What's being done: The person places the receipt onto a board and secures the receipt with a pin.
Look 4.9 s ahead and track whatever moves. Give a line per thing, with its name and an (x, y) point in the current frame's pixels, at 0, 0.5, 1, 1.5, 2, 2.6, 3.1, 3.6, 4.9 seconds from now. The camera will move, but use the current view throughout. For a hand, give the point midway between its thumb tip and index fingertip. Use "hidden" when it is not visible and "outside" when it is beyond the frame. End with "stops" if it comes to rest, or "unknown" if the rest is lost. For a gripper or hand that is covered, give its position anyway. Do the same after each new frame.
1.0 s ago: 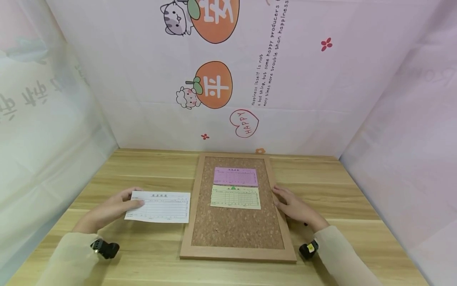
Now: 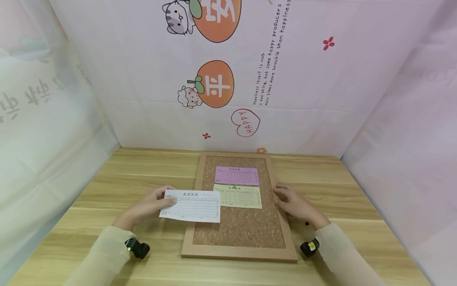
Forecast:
white paper receipt: (191, 206) (203, 206) (211, 208) (219, 208) (223, 209) (230, 211) (232, 211) (235, 218) (236, 224)
left hand: (183, 199) (194, 199) (202, 201) (210, 201) (213, 202) (215, 205) (212, 206) (215, 213) (215, 219)
right hand: (279, 194) (276, 196) (266, 200) (261, 204) (256, 210) (257, 212) (260, 214) (264, 220) (263, 224)

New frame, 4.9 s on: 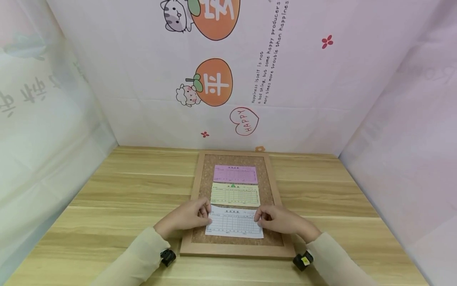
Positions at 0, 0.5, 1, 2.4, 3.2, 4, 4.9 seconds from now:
right hand: (262, 223) (262, 223) (263, 222) (291, 207) (308, 219) stops

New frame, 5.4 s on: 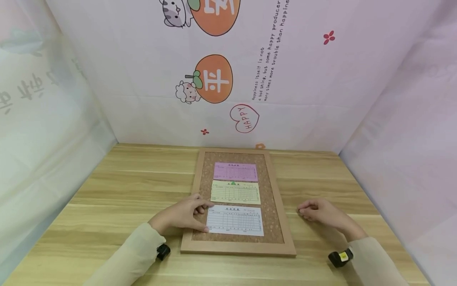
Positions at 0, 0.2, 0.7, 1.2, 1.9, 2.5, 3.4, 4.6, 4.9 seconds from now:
small black push pin: (299, 211) (295, 210) (283, 205) (268, 199) (246, 200) (236, 205) (233, 207) stops
right hand: (304, 210) (300, 210) (288, 205) (272, 199) (250, 201) (240, 205) (236, 206) stops

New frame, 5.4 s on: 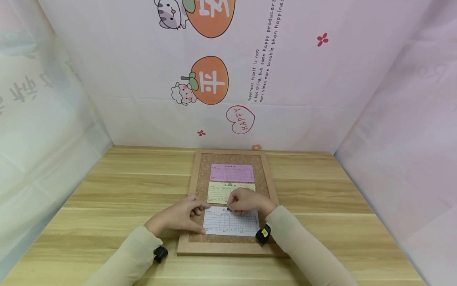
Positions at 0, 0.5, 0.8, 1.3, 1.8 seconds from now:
right hand: (233, 208) (234, 208) (234, 207) (242, 203) (255, 201)

